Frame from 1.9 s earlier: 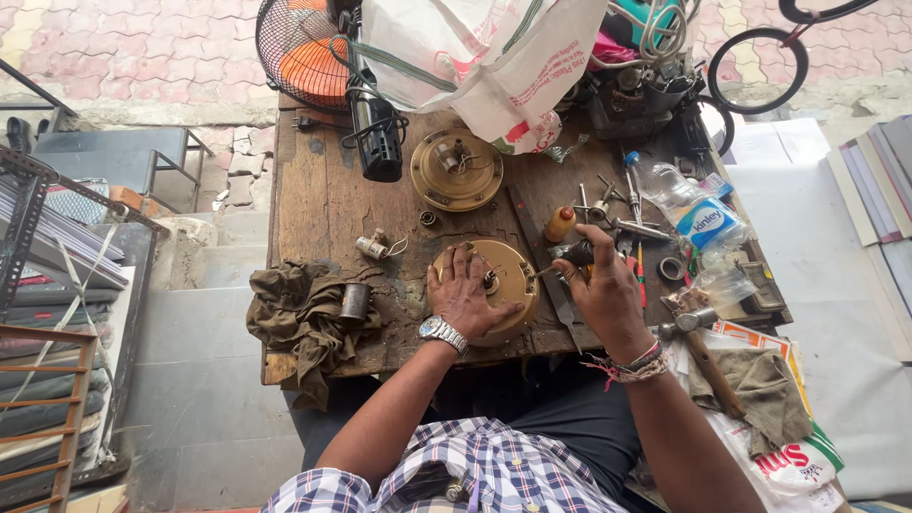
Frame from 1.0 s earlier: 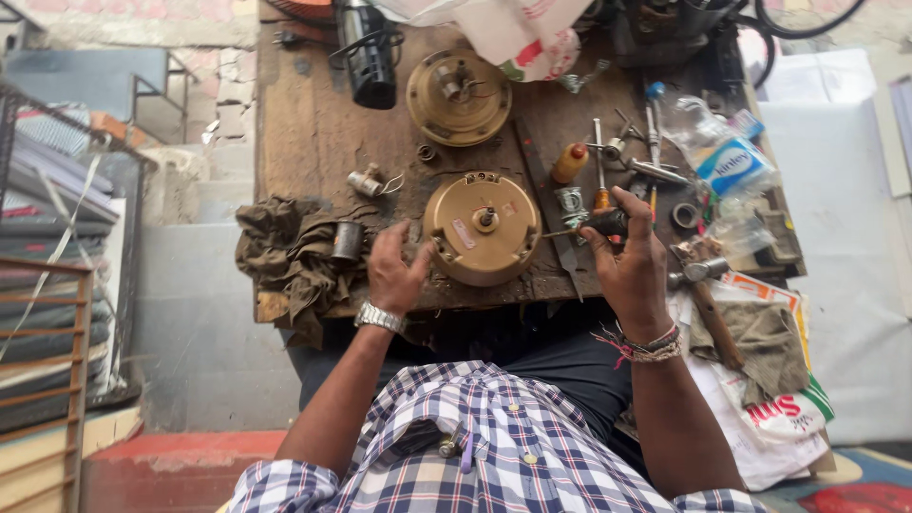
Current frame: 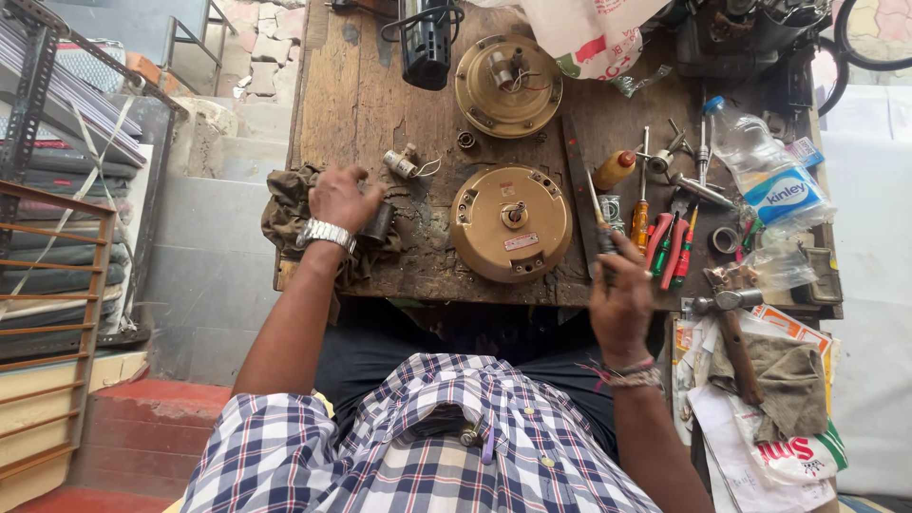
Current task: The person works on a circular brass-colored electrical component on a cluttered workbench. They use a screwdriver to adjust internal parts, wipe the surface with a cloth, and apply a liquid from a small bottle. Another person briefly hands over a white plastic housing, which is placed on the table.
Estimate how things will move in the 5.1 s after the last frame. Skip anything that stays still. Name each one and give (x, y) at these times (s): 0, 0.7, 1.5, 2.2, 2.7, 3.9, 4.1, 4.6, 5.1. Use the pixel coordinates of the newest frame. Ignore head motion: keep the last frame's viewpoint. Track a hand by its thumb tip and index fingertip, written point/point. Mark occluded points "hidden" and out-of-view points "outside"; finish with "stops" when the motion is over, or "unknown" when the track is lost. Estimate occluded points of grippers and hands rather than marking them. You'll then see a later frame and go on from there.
black-handled screwdriver: (601, 228) (600, 208) stops
small metal screw: hidden hidden hidden (500, 237) (540, 252) (519, 265) (521, 271) (560, 225) (567, 206)
left hand: (387, 190)/(365, 178) (377, 217)/(385, 204) (400, 224)/(404, 222) (501, 245)/(497, 237) (475, 245)/(476, 235) (504, 263)/(508, 253) (521, 274)/(525, 238) (516, 248)/(473, 195) (512, 267)/(508, 195)
right hand: (596, 263)/(605, 256) (540, 288)/(540, 274) (491, 325)/(487, 311) (499, 263)/(501, 242) (539, 258)/(542, 248) (528, 277)/(530, 256) (523, 282)/(519, 267) (558, 231)/(564, 221) (566, 206)/(571, 196)

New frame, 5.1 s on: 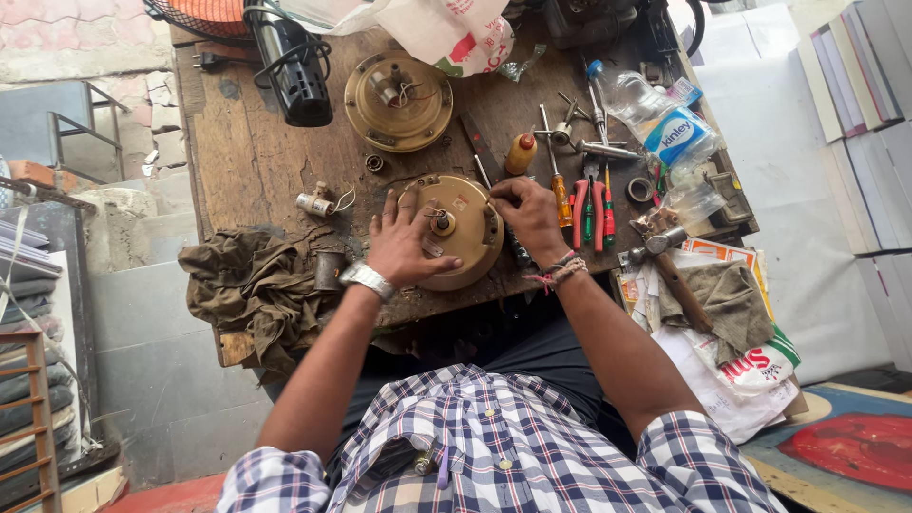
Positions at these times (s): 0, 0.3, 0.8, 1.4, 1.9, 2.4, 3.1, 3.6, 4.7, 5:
black-handled screwdriver: (484, 177) (484, 177) (484, 177) (509, 217) (532, 198) (519, 179) (498, 174) (492, 173) (507, 182) (497, 181)
small metal screw: (490, 198) (499, 222) (492, 230) hidden hidden hidden hidden hidden hidden hidden
left hand: (458, 270)/(435, 203) (466, 261)/(433, 204) (468, 260)/(434, 200) (474, 252)/(423, 207) (472, 258)/(427, 193) (480, 247)/(413, 198) (479, 251)/(418, 194) stops
right hand: (489, 198)/(491, 188) (505, 231)/(502, 221) (506, 241)/(494, 231) (506, 268)/(515, 232) (540, 205)/(554, 174) (520, 188)/(551, 137) (516, 189)/(523, 142) (516, 191)/(522, 143) (496, 173)/(501, 123) (497, 168)/(512, 111)

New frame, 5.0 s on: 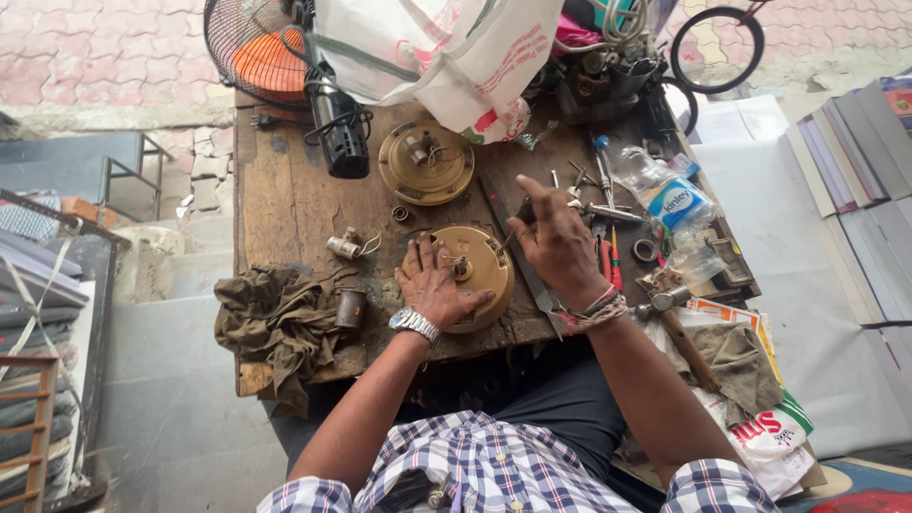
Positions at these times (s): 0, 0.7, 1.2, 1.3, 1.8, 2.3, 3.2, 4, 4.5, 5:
left hand: (493, 298)/(440, 242) (492, 300)/(438, 244) (491, 301)/(437, 244) (491, 300)/(437, 243) (490, 300)/(437, 244) (491, 300)/(438, 244) (490, 301)/(438, 245) (480, 313)/(427, 255) (485, 311)/(436, 243) (485, 312)/(437, 246)
right hand: (512, 222)/(528, 174) (513, 229)/(512, 185) (509, 219)/(518, 172) (507, 224)/(520, 175) (512, 222)/(522, 183) (519, 231)/(510, 190) (500, 229)/(501, 188) (529, 215)/(549, 178) (526, 239)/(545, 197) (512, 222)/(526, 183)

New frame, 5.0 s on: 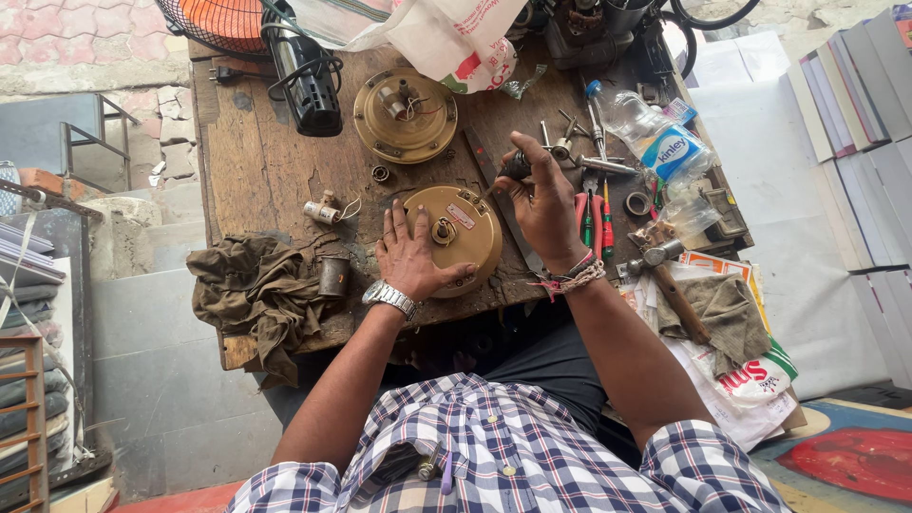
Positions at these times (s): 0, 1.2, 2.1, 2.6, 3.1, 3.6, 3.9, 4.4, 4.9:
black-handled screwdriver: (506, 175) (500, 158) (490, 160) (496, 160) (488, 160) (491, 166) (508, 177) (501, 196) (513, 188)
left hand: (474, 273)/(422, 207) (477, 272)/(426, 202) (471, 277)/(423, 209) (473, 277)/(422, 209) (472, 277)/(424, 209) (466, 281)/(426, 206) (455, 288)/(435, 206) stops
right hand: (500, 179)/(513, 136) (489, 169)/(495, 107) (479, 169)/(475, 121) (485, 171)/(499, 112) (475, 172)/(469, 127) (483, 182)/(467, 146) (500, 191)/(481, 168) (490, 202)/(490, 159) (516, 187)/(513, 147)

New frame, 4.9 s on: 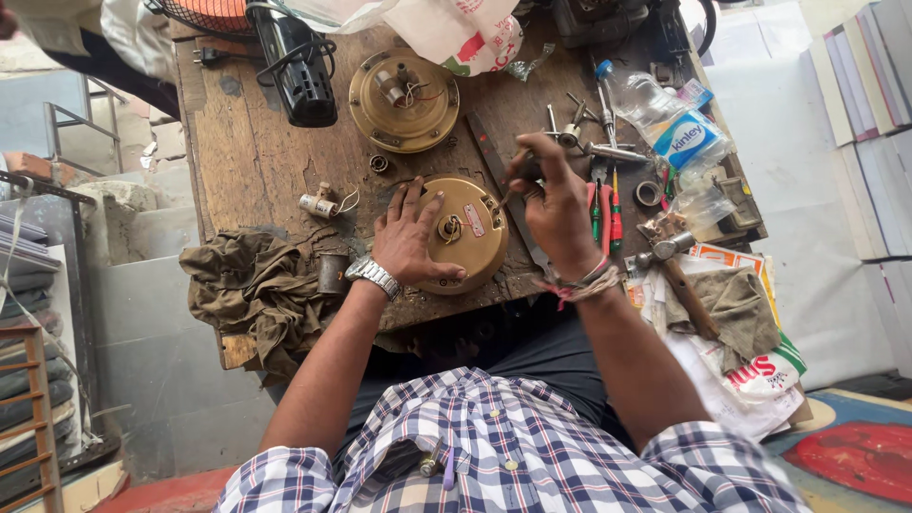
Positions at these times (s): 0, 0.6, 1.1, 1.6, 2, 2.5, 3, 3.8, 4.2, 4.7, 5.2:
black-handled screwdriver: (519, 181) (516, 185) (517, 182) (524, 191) (528, 194) (524, 187) (514, 178) (534, 167) (541, 195) stops
left hand: (461, 281)/(438, 195) (460, 279)/(439, 193) (460, 292)/(439, 205) (470, 270)/(404, 206) (438, 261)/(407, 183) (466, 270)/(423, 192) (471, 275)/(425, 198) (465, 287)/(431, 200) (443, 278)/(426, 194) (477, 290)/(442, 209) (480, 289)/(443, 210)
right hand: (522, 179)/(520, 138) (520, 177)/(512, 180) (536, 143)/(523, 152) (550, 141)/(540, 155) (547, 153)/(538, 164) (538, 148)/(529, 158) (516, 132)/(503, 147) (584, 95)/(568, 120) (567, 146)/(561, 159) (552, 159)/(547, 172) (566, 155)/(547, 161)

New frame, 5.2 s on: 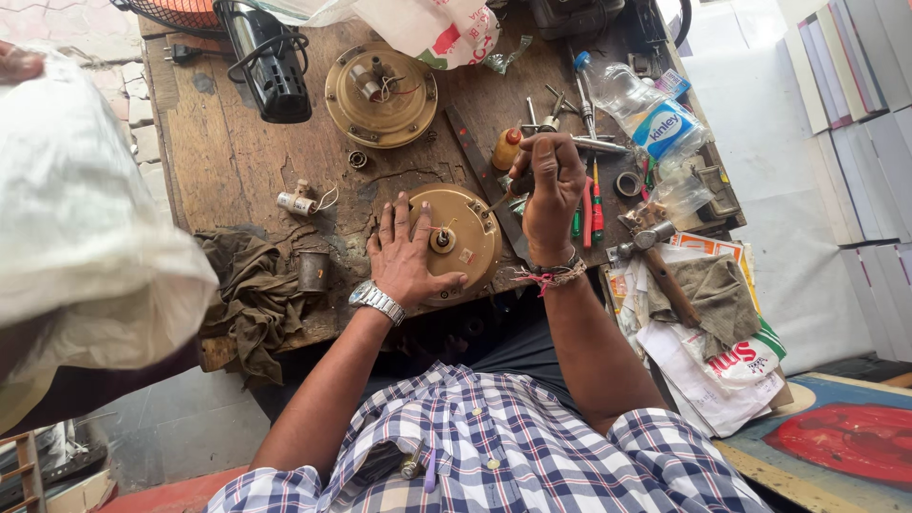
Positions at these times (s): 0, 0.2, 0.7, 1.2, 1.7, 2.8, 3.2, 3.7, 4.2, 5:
brass-colored fan motor with red-and-white label: (445, 242) (445, 243) (445, 245) (448, 243) (450, 240) (444, 243) (447, 245) (445, 246) (479, 287) (434, 231)
black-handled screwdriver: (516, 190) (516, 194) (527, 161) (481, 140) (434, 150) (612, 229) (549, 215) (535, 208) stops
left hand: (465, 283)/(425, 206) (465, 283)/(425, 205) (465, 289)/(423, 206) (471, 293)/(428, 209) (475, 288)/(432, 204) (470, 286)/(422, 207) (467, 261)/(420, 204) (492, 185)/(482, 211) (554, 243)/(546, 249) (482, 149)/(475, 179)
right hand: (543, 146)/(525, 153) (545, 146)/(524, 159) (529, 172)/(502, 183) (552, 133)/(529, 151) (523, 186)/(501, 192) (600, 228)/(615, 217) (544, 245)/(541, 225) (496, 280)/(493, 274) (475, 216)/(455, 199) (503, 327)/(499, 310)

